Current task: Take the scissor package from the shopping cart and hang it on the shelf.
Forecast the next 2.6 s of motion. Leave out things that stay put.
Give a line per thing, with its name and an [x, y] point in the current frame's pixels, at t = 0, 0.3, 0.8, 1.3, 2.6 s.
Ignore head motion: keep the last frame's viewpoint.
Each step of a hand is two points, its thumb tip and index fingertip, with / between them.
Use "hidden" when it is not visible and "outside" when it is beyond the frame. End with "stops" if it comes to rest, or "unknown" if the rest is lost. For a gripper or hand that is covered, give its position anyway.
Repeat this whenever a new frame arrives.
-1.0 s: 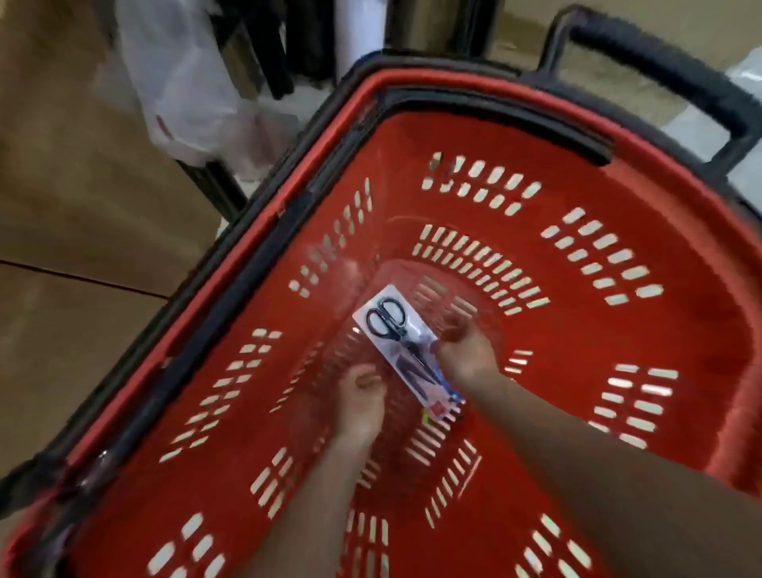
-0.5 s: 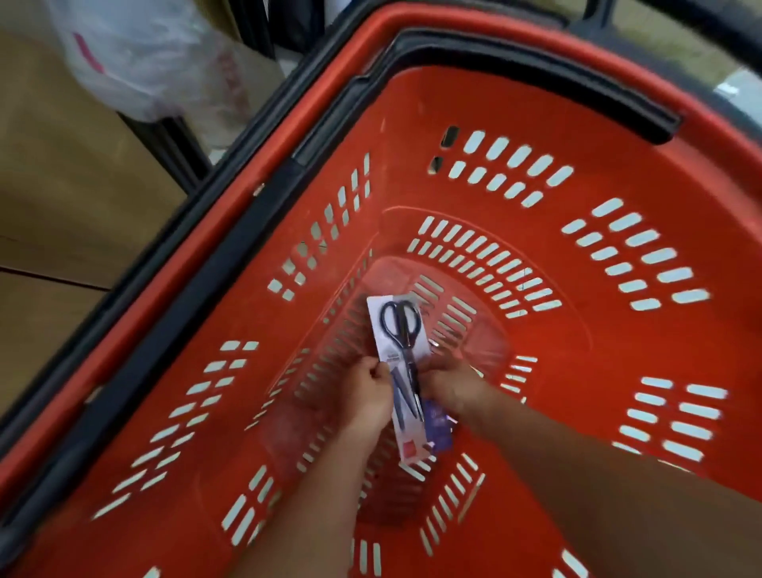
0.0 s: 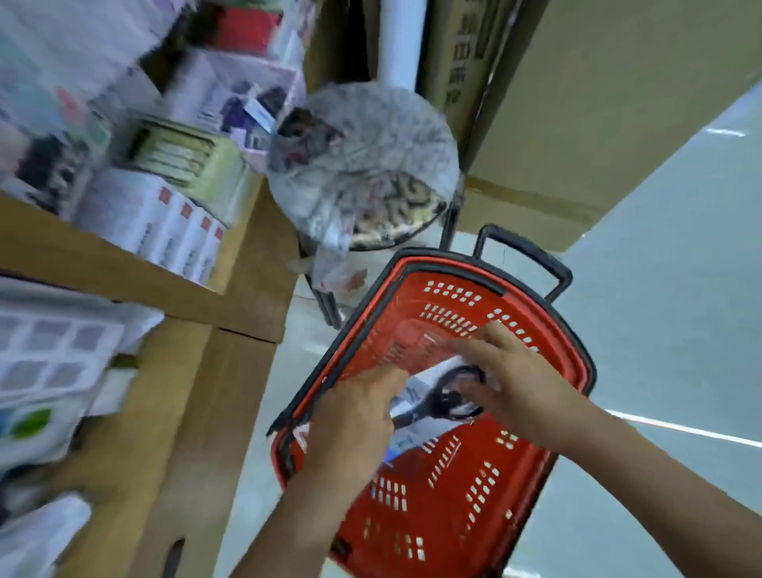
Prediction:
right hand: [453, 386]/[444, 347] [726, 462]/[707, 437] unknown

